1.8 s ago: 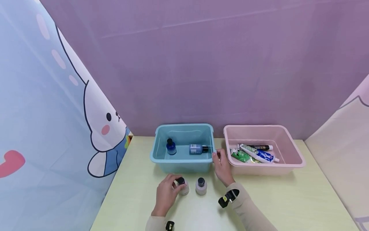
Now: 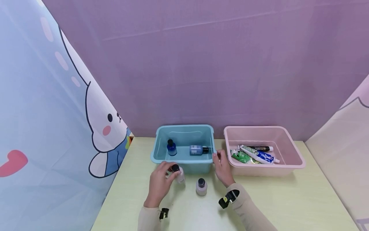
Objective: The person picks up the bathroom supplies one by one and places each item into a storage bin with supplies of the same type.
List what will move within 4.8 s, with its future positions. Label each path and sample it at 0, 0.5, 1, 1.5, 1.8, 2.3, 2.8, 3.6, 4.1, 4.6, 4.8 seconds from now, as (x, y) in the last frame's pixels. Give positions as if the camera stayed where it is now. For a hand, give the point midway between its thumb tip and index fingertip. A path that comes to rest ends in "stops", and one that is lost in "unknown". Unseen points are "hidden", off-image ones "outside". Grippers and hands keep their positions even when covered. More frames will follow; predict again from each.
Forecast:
pale pink bottle with black cap: (178, 173) (177, 170) (177, 167) (177, 165) (177, 164) (177, 160) (178, 155) (180, 144) (181, 141) stops
left hand: (177, 169) (176, 165) (176, 161) (175, 159) (175, 158) (176, 154) (177, 149) (180, 137) stops

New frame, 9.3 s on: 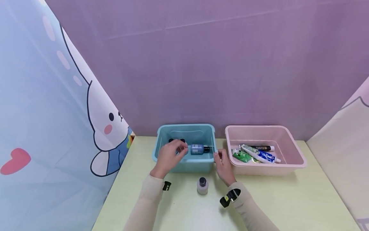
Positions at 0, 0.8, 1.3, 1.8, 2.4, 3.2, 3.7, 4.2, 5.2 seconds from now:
pale pink bottle with black cap: (202, 186) (202, 186) (202, 186) (202, 186) (203, 186) (203, 185) (199, 183) (196, 179) (191, 171)
left hand: (186, 149) (185, 162) (194, 172) (202, 178) (204, 181) (204, 182) (200, 178) (196, 174) (190, 166)

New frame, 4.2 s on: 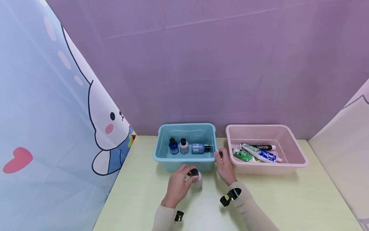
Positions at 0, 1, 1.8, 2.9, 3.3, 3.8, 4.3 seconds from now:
pale pink bottle with black cap: (197, 178) (191, 170) (185, 163) (181, 152) (179, 147) (178, 144) (177, 144)
left hand: (196, 173) (190, 165) (184, 158) (180, 146) (179, 141) stops

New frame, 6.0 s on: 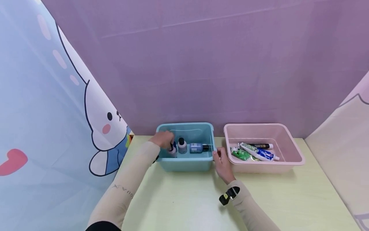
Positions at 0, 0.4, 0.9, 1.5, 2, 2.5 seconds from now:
left hand: (169, 147) (167, 145) (166, 147) (171, 144) (178, 146) unknown

